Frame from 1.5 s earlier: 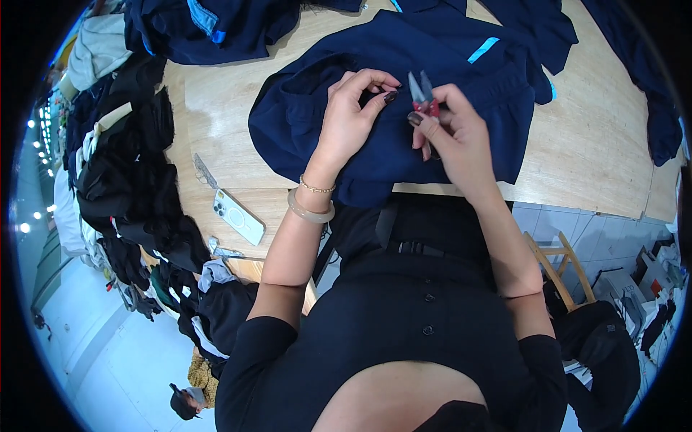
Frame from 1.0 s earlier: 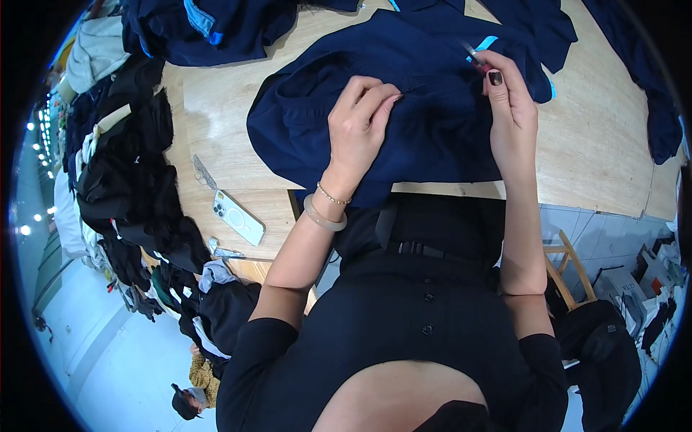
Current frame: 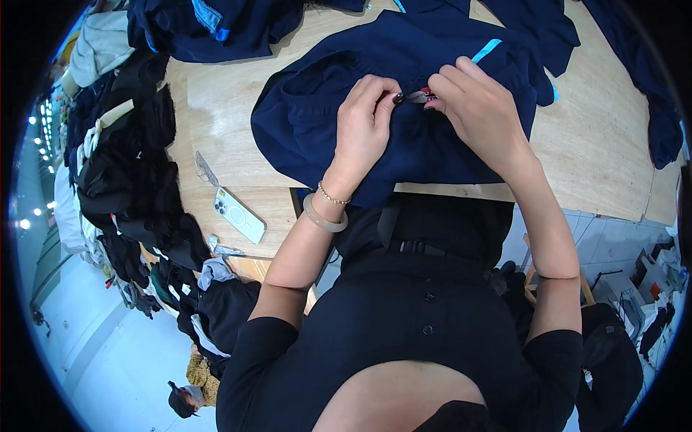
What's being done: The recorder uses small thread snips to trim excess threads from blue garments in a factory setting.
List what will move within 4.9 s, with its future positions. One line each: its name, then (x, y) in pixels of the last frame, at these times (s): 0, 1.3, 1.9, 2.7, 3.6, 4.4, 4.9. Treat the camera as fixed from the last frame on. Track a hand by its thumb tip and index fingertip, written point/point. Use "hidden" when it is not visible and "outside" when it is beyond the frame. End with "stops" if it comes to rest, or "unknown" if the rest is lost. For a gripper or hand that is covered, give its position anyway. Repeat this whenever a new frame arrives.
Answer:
red-handled thread snips: (430, 96) (524, 85) (505, 91) (492, 26) (494, 27) (505, 27) (460, 71)
navy trousers with light blue stripe: (400, 109) (409, 105) (404, 93) (398, 74) stops
left hand: (391, 94)/(393, 91) (309, 97)/(305, 82) (379, 94)/(396, 78) (401, 86)/(391, 82) (364, 59)/(364, 55) (402, 68)/(403, 64) (401, 56)/(405, 57)
right hand: (437, 98)/(441, 92) (535, 86)/(522, 63) (472, 94)/(451, 81) (471, 23)/(444, 23) (472, 21)/(445, 22) (477, 19)/(466, 21) (461, 74)/(471, 69)

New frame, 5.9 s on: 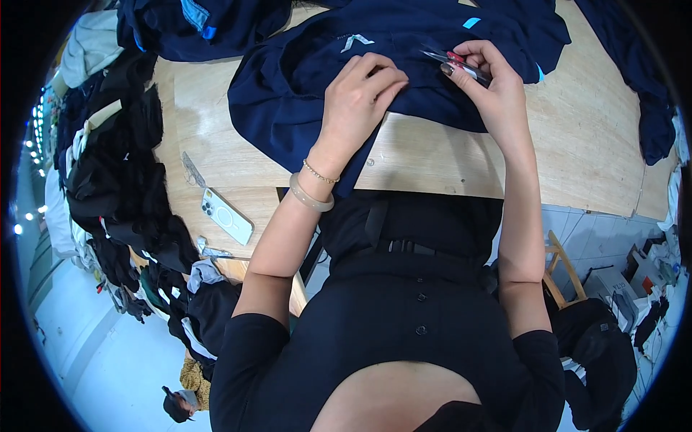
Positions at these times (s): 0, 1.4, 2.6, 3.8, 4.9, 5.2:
red-handled thread snips: (455, 62) (451, 80) (448, 70) (446, 69) (442, 74) (434, 70)
left hand: (401, 86)/(401, 75) (398, 80)/(399, 68) (394, 82)/(389, 76) (383, 91)/(378, 78) (380, 63)/(381, 56) (383, 58)/(382, 53)
right hand: (448, 70)/(456, 60) (448, 85)/(459, 80) (446, 77)/(456, 71) (443, 77)/(454, 70) (440, 79)/(450, 74) (431, 75)/(441, 70)

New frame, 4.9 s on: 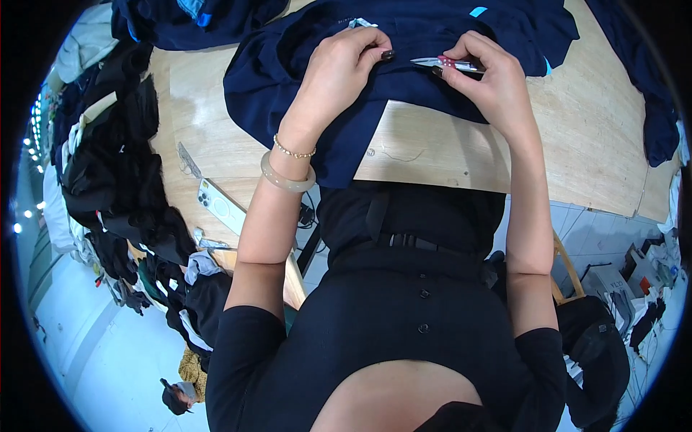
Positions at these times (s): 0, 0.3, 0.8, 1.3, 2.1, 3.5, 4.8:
red-handled thread snips: (447, 64) (439, 58) (432, 59) (443, 54) (429, 54) (453, 40) (438, 40)
left hand: (382, 50)/(383, 44) (384, 45)/(383, 41) (384, 43)/(386, 39) (384, 40)/(384, 38) (384, 38)/(384, 37) (388, 47)/(387, 50) (391, 32)/(391, 30)
right hand: (444, 68)/(455, 63) (435, 64)/(446, 59) (428, 64)/(440, 60) (439, 60)/(451, 54) (428, 59)/(439, 53) (446, 44)/(451, 40) (433, 45)/(440, 35)

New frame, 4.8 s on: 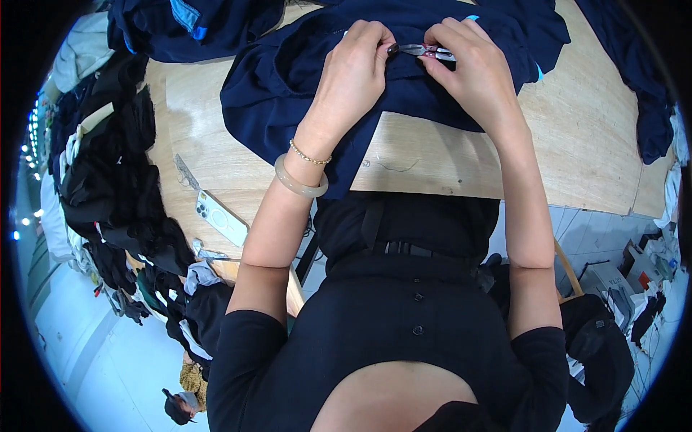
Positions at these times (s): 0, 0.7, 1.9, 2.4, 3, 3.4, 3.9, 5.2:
red-handled thread snips: (430, 51) (433, 53) (434, 59) (421, 55) (432, 44) (455, 30) (403, 26) (486, 63)
left hand: (384, 43)/(384, 41) (383, 38)/(383, 37) (370, 53)/(370, 50) (366, 45)/(370, 39) (347, 45)/(355, 44) (375, 100)/(374, 91) (411, 116)/(417, 99) (392, 44)/(407, 49)
right hand: (426, 55)/(433, 45) (430, 59)/(436, 45) (430, 63)/(438, 53) (421, 60)/(426, 50) (430, 52)/(435, 38) (448, 37)/(450, 25) (410, 27)/(410, 12) (480, 68)/(492, 72)

